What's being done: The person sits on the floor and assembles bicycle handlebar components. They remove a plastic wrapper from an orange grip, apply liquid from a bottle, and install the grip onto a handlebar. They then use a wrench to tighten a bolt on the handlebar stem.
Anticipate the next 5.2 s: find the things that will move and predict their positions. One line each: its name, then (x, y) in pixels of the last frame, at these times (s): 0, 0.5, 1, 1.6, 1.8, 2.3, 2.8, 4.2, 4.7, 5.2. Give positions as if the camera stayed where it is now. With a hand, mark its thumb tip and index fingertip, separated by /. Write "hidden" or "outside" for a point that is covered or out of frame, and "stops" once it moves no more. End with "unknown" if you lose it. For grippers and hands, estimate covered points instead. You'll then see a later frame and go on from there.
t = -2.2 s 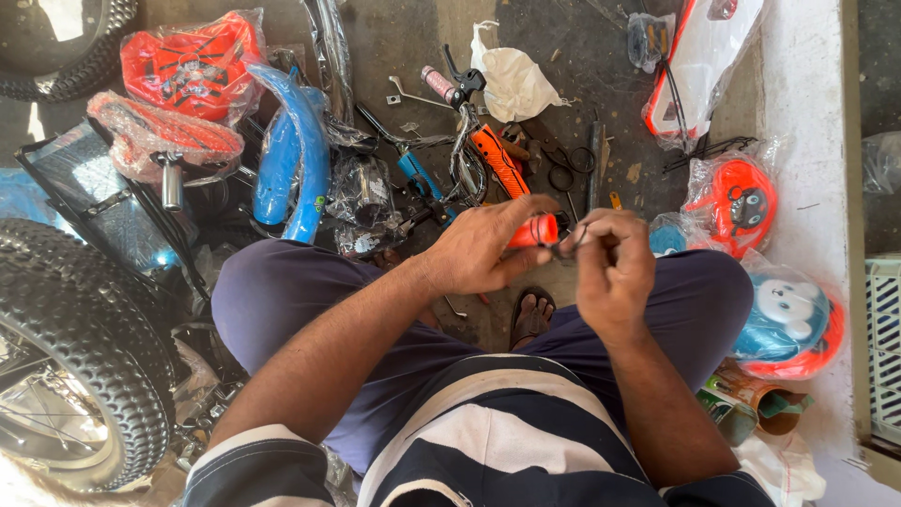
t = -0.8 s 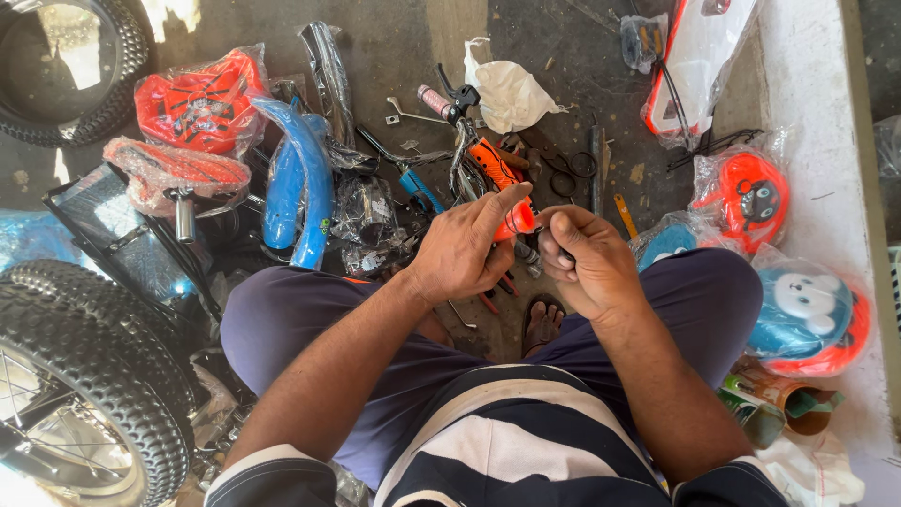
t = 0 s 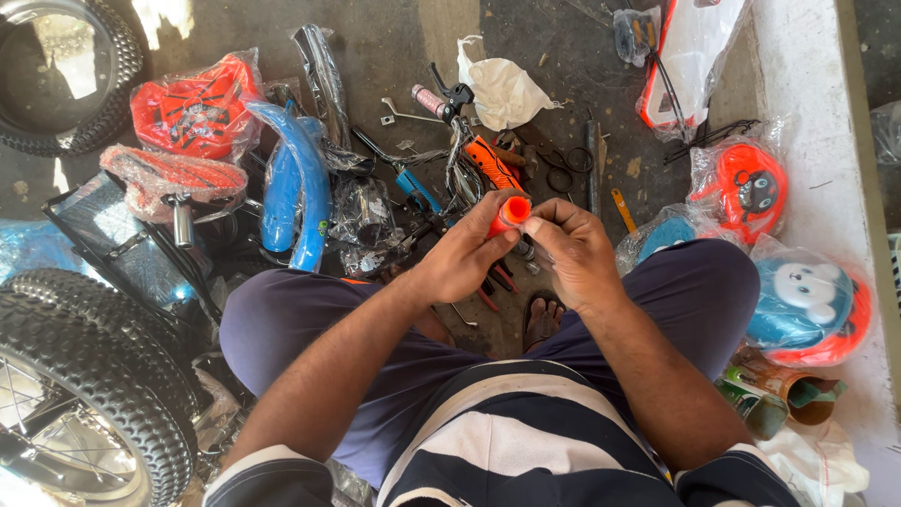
orange handlebar grip: (511, 215) (502, 215) (506, 228) (492, 222) (488, 225) (497, 226) (497, 237) (485, 238) (488, 232) (503, 240)
left hand: (519, 238)/(525, 198) (514, 226)/(515, 205) (517, 243)/(515, 213) (483, 200)/(494, 190) (475, 198)/(493, 193) (487, 211)/(497, 201) (487, 215)/(500, 210) (493, 232)/(503, 223) (501, 221)/(512, 216) (522, 260)/(518, 240)
right hand: (533, 224)/(531, 228) (543, 216)/(530, 214) (532, 225)/(530, 229) (513, 232)/(508, 235) (537, 220)/(524, 224) (525, 237)/(518, 225) (523, 237)/(519, 233) (516, 253)/(509, 240) (525, 247)/(521, 231) (536, 239)/(530, 227)

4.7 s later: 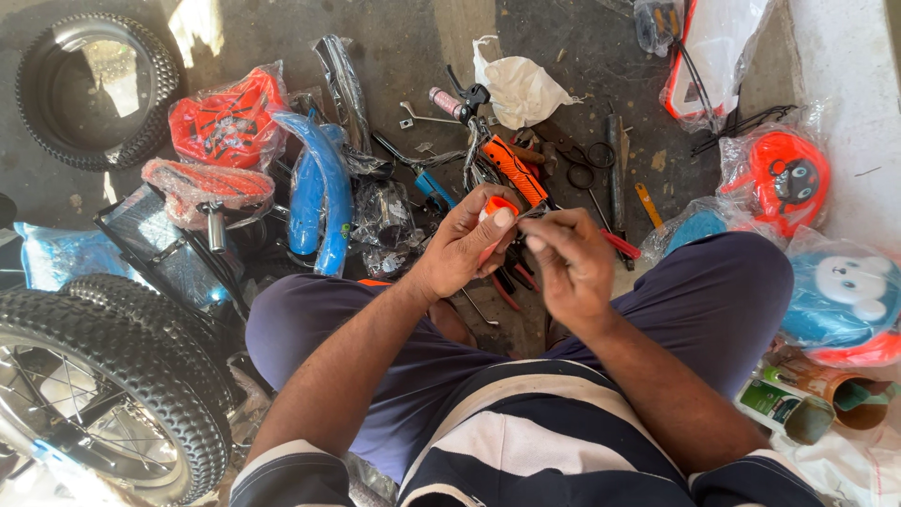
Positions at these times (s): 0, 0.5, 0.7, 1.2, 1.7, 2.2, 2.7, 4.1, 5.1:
orange handlebar grip: (493, 225) (508, 233) (508, 242) (513, 256) (513, 260) (510, 249) (503, 249) (507, 233) (513, 234)
left hand: (505, 213)/(518, 209) (527, 252)/(524, 233) (531, 261)/(529, 241) (531, 274)/(518, 250) (527, 277)/(510, 241) (526, 257)/(522, 235) (506, 234)/(514, 221) (500, 219)/(516, 205) (506, 262)/(514, 179)

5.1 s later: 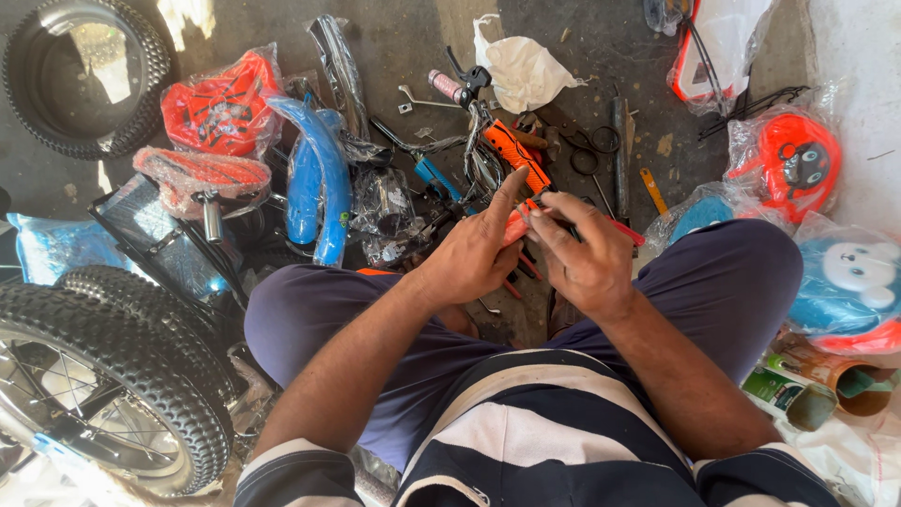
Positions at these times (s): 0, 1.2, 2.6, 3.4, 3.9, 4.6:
orange handlebar grip: (517, 224) (536, 226) (488, 213) (448, 233) (475, 236) (482, 236)
dark bottle with green cap: (773, 363) (773, 363) (773, 363) (713, 369) (759, 359) (601, 211)
left hand: (510, 252)/(516, 168) (510, 234)/(541, 181) (500, 241)/(494, 178) (458, 247)/(448, 226) (488, 257)/(481, 222) (489, 259)/(483, 211)
right hand: (533, 233)/(537, 212) (553, 216)/(557, 208) (605, 213)/(622, 199) (692, 358)/(712, 378) (732, 330)/(758, 334) (641, 220)/(609, 179)

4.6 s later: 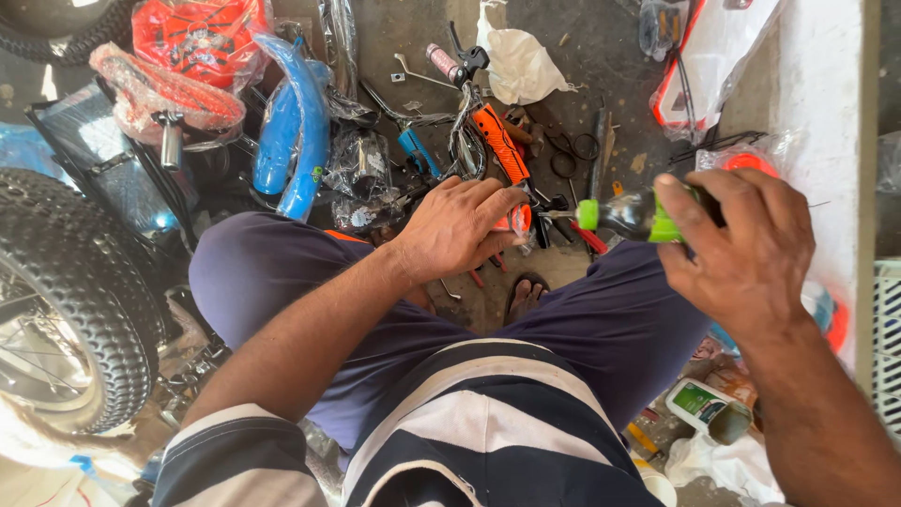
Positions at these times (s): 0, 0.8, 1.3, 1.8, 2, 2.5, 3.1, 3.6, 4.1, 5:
orange handlebar grip: (514, 221) (515, 201) (512, 203) (519, 202) (520, 206) (520, 207) (520, 211) (506, 221) (454, 210) (481, 185)
dark bottle with green cap: (650, 214) (634, 195) (623, 195) (621, 190) (622, 194) (626, 200) (623, 203) (792, 222) (664, 359) hidden
left hand: (516, 244)/(520, 197) (514, 222)/(522, 178) (502, 216)/(516, 174) (497, 213)/(525, 165) (495, 209)/(517, 177) (502, 219)/(523, 174) (499, 222)/(521, 176) (487, 220)/(517, 183) (472, 212)/(472, 181) (505, 215)/(496, 171)
right hand: (673, 230)/(663, 186) (653, 179)/(629, 156) (646, 180)/(621, 162) (644, 176)/(618, 156) (641, 182)/(618, 164) (642, 183)/(617, 168) (643, 188)/(616, 173) (727, 251)/(769, 218) (647, 342)/(689, 363) (723, 325)/(725, 325)

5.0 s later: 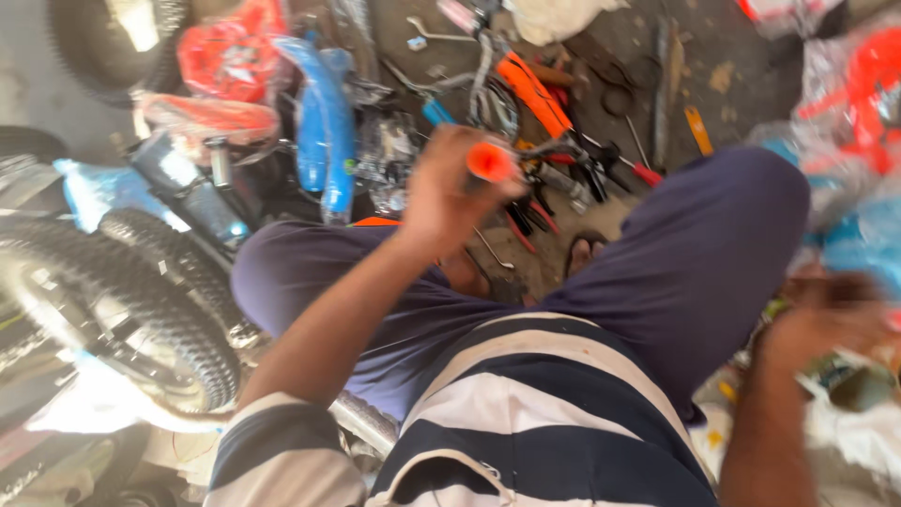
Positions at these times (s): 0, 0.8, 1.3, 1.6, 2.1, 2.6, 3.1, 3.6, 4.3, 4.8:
orange handlebar grip: (490, 163) (745, 92) (767, 101) (857, 115) (734, 236) (699, 254) (694, 258) (648, 274) (629, 273) (637, 256)
handlebar with orange pad: (534, 96) (534, 96) (534, 106) (482, 95) (475, 215) (458, 224) (452, 230) (423, 247) (420, 249) (430, 252)
left hand: (522, 191)/(504, 146) (564, 191)/(562, 167) (578, 171)/(572, 166) (571, 104)/(526, 112) (559, 234)/(494, 225) (558, 238)/(507, 235) (570, 247)/(522, 249) (584, 258)/(543, 245) (577, 265)/(549, 250) (584, 258)/(552, 242)
right hand: (864, 287)/(870, 285) (760, 87)/(732, 81) (791, 94)/(771, 86) (862, 121)/(860, 98) (673, 251)/(727, 194) (654, 270)/(697, 216) (686, 269)/(710, 238) (658, 288)/(669, 249) (610, 293)/(620, 257) (603, 280)/(628, 242)

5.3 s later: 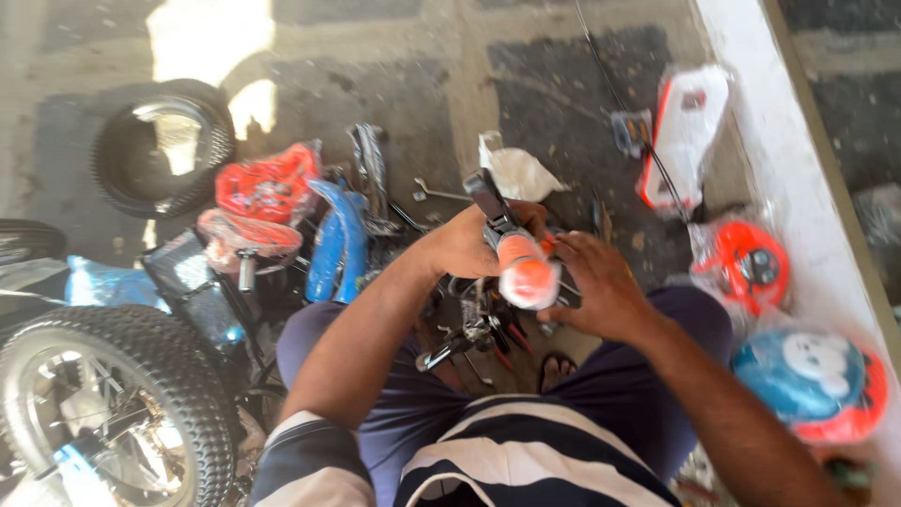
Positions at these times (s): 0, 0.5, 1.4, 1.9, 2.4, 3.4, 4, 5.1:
orange handlebar grip: (525, 270) (363, 146) hidden hidden hidden hidden hidden hidden
handlebar with orange pad: (528, 237) (506, 209) (577, 138) (621, 200) (572, 214) stops
handlebar with blue pad: (447, 260) (447, 260) (447, 260) (447, 260) (447, 260) (443, 278) (442, 265) (493, 309)
grey handlebar grip: (536, 315) (536, 315) (536, 315) (536, 315) (536, 315) (547, 270) (642, 244) (665, 353)
left hand: (534, 278)/(534, 249) (453, 156)/(451, 145) (444, 193)/(430, 180) (454, 198)/(438, 183) (475, 227)/(461, 208) (489, 329)/(492, 318) (529, 324)/(503, 290) (559, 371)/(547, 323)
right hand: (547, 310)/(564, 243) (537, 256)/(561, 237) (598, 207)/(611, 196) (643, 233)/(658, 210) (553, 280)/(557, 269) (544, 271)/(553, 250) (638, 239)/(645, 226) (643, 367)/(650, 320)

